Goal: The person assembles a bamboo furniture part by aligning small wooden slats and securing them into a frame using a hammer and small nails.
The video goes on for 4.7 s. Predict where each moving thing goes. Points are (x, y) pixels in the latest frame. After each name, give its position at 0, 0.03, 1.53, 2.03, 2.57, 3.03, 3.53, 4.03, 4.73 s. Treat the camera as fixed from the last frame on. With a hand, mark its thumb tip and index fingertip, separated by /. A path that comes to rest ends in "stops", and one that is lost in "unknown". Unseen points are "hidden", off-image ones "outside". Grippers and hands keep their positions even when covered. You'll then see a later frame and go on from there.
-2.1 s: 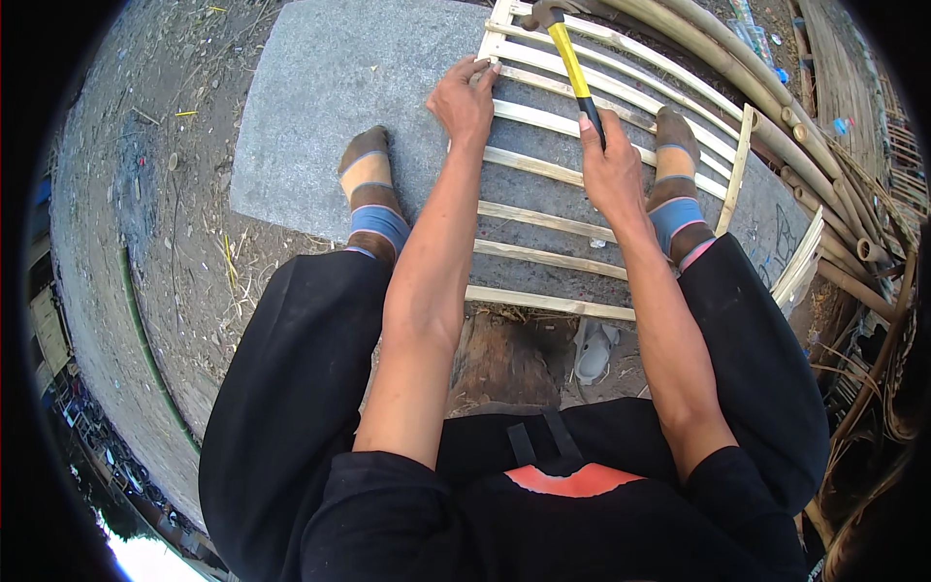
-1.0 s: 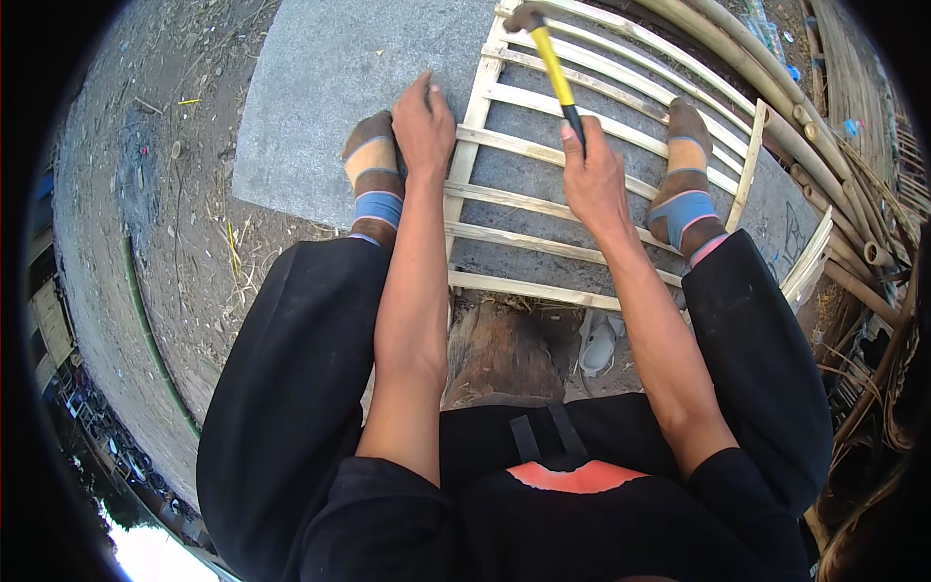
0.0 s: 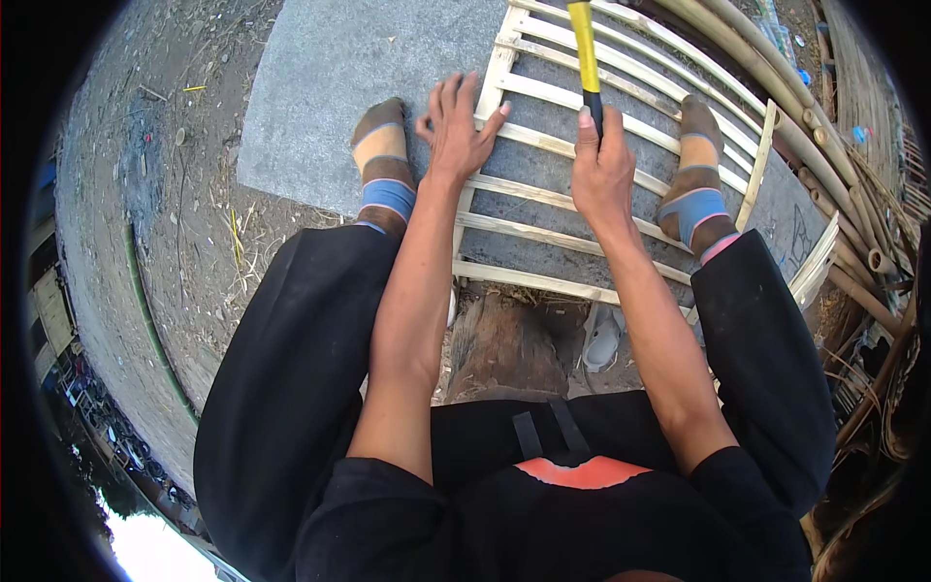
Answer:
claw hammer with yellow and black handle: (588, 65) (592, 65) (570, 68) (591, 63) (568, 86) (589, 80) (562, 92) (579, 81) (576, 77)
left hand: (507, 112)/(481, 82) (509, 113)/(481, 79) (515, 123)/(481, 76) (512, 123)/(477, 75) (538, 102)/(487, 42) stops
right hand: (584, 114)/(586, 121) (588, 112)/(588, 119) (573, 110)/(581, 116) (579, 109)/(587, 114) (568, 131)/(574, 133) (575, 124)/(579, 126) (563, 131)/(574, 138) (571, 134)/(580, 135) (569, 123)/(579, 126)

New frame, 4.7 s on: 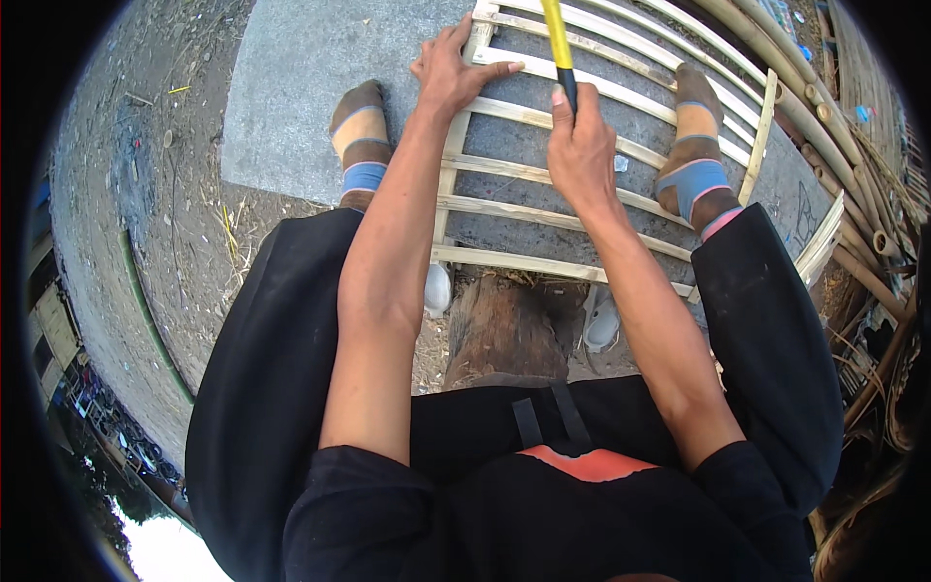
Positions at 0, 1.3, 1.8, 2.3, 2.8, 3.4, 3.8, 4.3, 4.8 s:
claw hammer with yellow and black handle: (560, 48) (536, 61) (599, 56) (542, 66) (567, 46) (570, 47) (625, 7) (884, 187) (894, 416)
slatted bamboo frame: (599, 134) (599, 134) (599, 134) (599, 134) (599, 134) (599, 134) (626, 130) (609, 149) (683, 182)
left hand: (521, 74)/(471, 18) (518, 68)/(473, 18) (520, 70)/(474, 21) (518, 69)/(470, 21) (522, 76)/(471, 19) (523, 73)/(470, 15) (515, 89)/(474, 72) (505, 65)/(472, 58) outside
right hand: (555, 97)/(566, 100) (544, 106)/(554, 112) (578, 100)/(581, 99) (545, 109)/(556, 117) (556, 93)/(566, 96) (566, 89)/(578, 97) (620, 58)/(623, 75) (811, 262)/(785, 259) (801, 447)/(786, 423)

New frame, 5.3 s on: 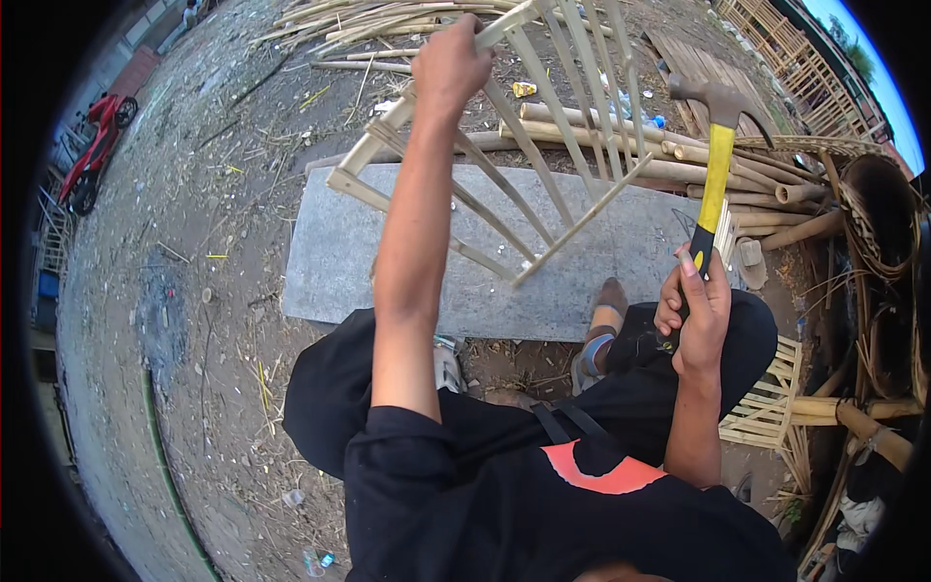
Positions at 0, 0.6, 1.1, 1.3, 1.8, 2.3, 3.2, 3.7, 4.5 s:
claw hammer with yellow and black handle: (713, 204) (760, 237) (786, 262) (790, 269) (786, 271) (780, 265) (740, 251) (677, 260) (622, 267)
slatted bamboo frame: (509, 145) (552, 104) (637, 140) (583, 196) (485, 226) (434, 225) (439, 221) (447, 215) (449, 219)
left hand: (492, 50)/(475, 33) (543, 16)/outside (506, 80)/(505, 61) (451, 157)/(464, 152) (345, 212)/(360, 203) (307, 219)/(304, 194) (362, 205)/(357, 186) (460, 237)/(469, 224) (523, 250)/(513, 225)
right hand: (688, 258)/(676, 251) (750, 277)/(741, 264) (767, 299)/(765, 275) (767, 303)/(765, 280) (767, 306)/(758, 283) (758, 304)/(748, 279) (720, 294)/(710, 269) (833, 286)/(822, 255) (622, 294)/(626, 291)

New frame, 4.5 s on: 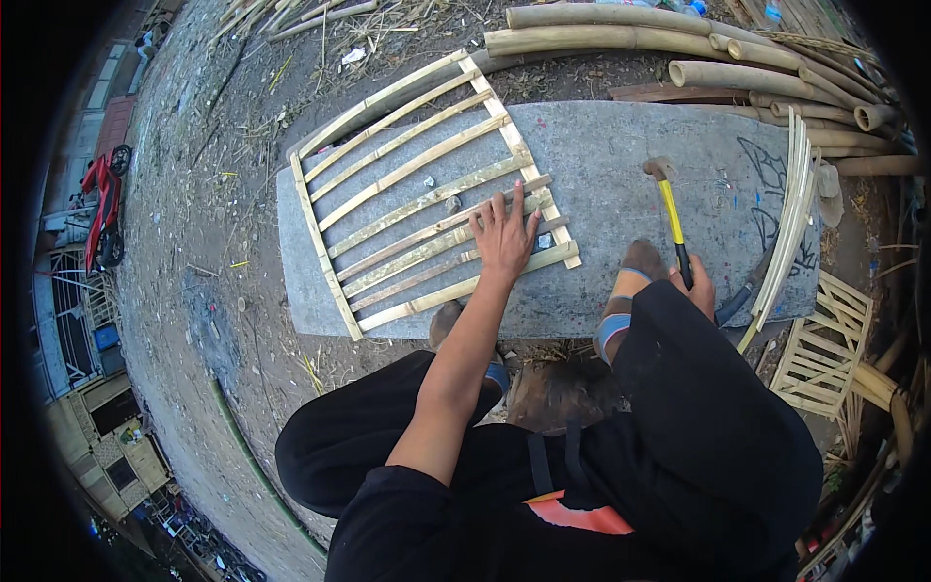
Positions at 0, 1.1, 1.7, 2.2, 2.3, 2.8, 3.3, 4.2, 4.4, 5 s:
small grey stone: (544, 240) (544, 240) (555, 219) (563, 203) (566, 198) (559, 196) (557, 200) (560, 208) (561, 209) hidden
left hand: (537, 215)/(518, 184) (524, 219)/(521, 191) (512, 221)/(503, 199) (509, 235)/(502, 210) (513, 236)/(507, 212) (526, 238)/(520, 213) (526, 246)/(521, 225) (526, 245)/(514, 228) (527, 244)/(514, 227) (524, 231)/(514, 234)
right hand: (672, 271)/(679, 265) (670, 272)/(683, 255) (629, 247)/(632, 228) (556, 217)/(556, 197) (561, 211)/(561, 190) (557, 208)/(555, 186) (555, 212)/(548, 194) (552, 219)/(550, 206) (555, 219)/(553, 208) (565, 223)/(559, 203)

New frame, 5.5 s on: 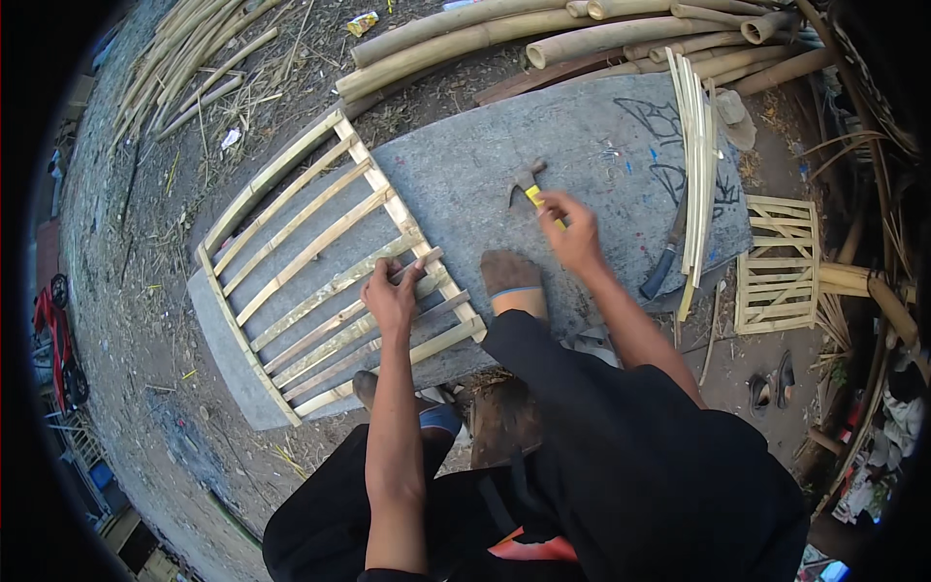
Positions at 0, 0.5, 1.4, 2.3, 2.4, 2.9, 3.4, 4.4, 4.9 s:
small nail: hidden hidden hidden hidden hidden (561, 184) (444, 255) (464, 265) (430, 252)
left hand: (421, 261)/(400, 270) (425, 264)/(406, 278) (424, 267)/(402, 268) (419, 259)/(397, 260) (419, 258)/(398, 260) (409, 258)/(400, 255) (416, 258)/(411, 253) stops
right hand: (542, 212)/(539, 198) (616, 167)/(623, 162) (615, 169)/(622, 165) (615, 170)/(622, 167) (614, 170)/(621, 167) (566, 189)/(561, 180) (452, 254)/(443, 253) (473, 267)/(460, 261) (435, 255)/(433, 248)

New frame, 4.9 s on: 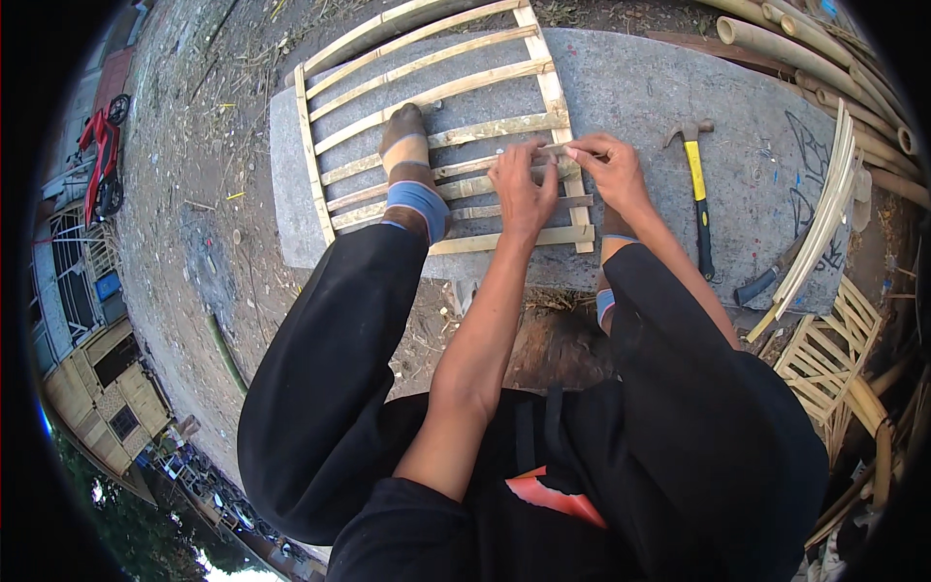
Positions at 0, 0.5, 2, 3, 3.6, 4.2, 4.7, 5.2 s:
claw hammer with yellow and black handle: (698, 191) (698, 191) (676, 193) (638, 204) (639, 201) (626, 202) stops
left hand: (553, 162)/(542, 143) (569, 153)/(538, 124) (568, 156)/(568, 150) (564, 152)/(561, 148) stops
right hand: (571, 153)/(569, 146) (566, 147)/(566, 138) (673, 215)/(670, 211) (638, 222)/(640, 211) (639, 221)/(642, 210) (631, 222)/(635, 206) stops

